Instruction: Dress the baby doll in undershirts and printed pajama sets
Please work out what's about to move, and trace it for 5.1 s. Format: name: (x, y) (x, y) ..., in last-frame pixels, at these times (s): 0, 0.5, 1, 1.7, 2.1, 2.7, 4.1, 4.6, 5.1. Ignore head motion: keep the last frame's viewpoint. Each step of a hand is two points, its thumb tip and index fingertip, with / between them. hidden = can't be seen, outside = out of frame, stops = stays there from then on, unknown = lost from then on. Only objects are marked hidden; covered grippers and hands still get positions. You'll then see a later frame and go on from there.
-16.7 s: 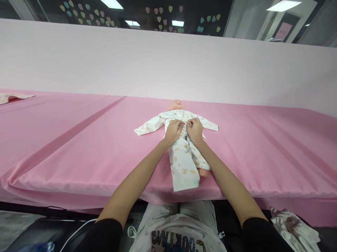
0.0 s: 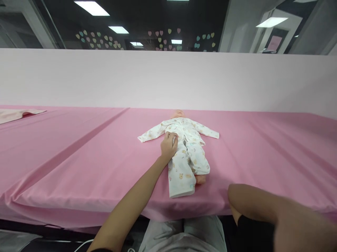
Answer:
left hand: (177, 138)/(178, 137) (181, 140)/(181, 142) (181, 119)/(179, 122) (180, 120)/(179, 121) (181, 120)/(181, 122) (181, 125)/(181, 125) (179, 125)/(179, 126) stops

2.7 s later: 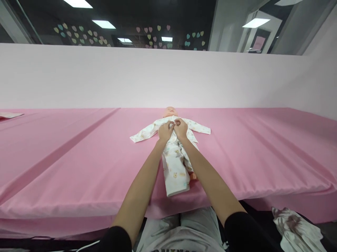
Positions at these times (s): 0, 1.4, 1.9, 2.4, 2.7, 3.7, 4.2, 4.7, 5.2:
left hand: (174, 123)/(174, 124) (172, 123)/(172, 124) (171, 123)/(171, 124) (171, 124)/(172, 123) (172, 125)/(173, 123) (176, 131)/(177, 132) (176, 131)/(177, 132) (175, 131)/(176, 131) (176, 131)/(176, 129)
right hand: (177, 124)/(174, 121) (176, 125)/(176, 121) (177, 126)/(175, 119) (175, 124)/(172, 120) (173, 123)/(173, 120) (179, 131)/(178, 129) (180, 130)/(179, 129) (179, 132)/(175, 129) (179, 132)/(178, 130)

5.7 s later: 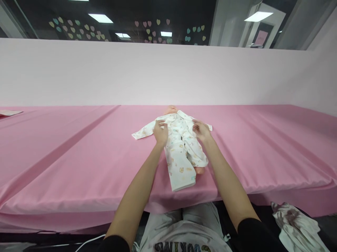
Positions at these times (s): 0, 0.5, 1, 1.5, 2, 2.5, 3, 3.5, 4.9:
white printed pajama pants: (184, 155) (184, 155) (182, 154) (183, 156) (183, 159) (184, 160) (187, 164) (187, 168) (186, 230)
left hand: (163, 126)/(163, 122) (167, 124)/(162, 118) (177, 132)/(170, 124) (177, 131)/(172, 131) (178, 141)/(172, 141) (181, 146)/(175, 147) (181, 153)/(177, 151) (197, 199)/(179, 160) outside
right hand: (195, 126)/(194, 122) (194, 125)/(192, 121) (182, 132)/(185, 121) (183, 132)/(186, 122) (186, 134)/(187, 135) (187, 137)/(186, 135) (190, 149)/(190, 146) (197, 183)/(196, 150) outside/(199, 247)

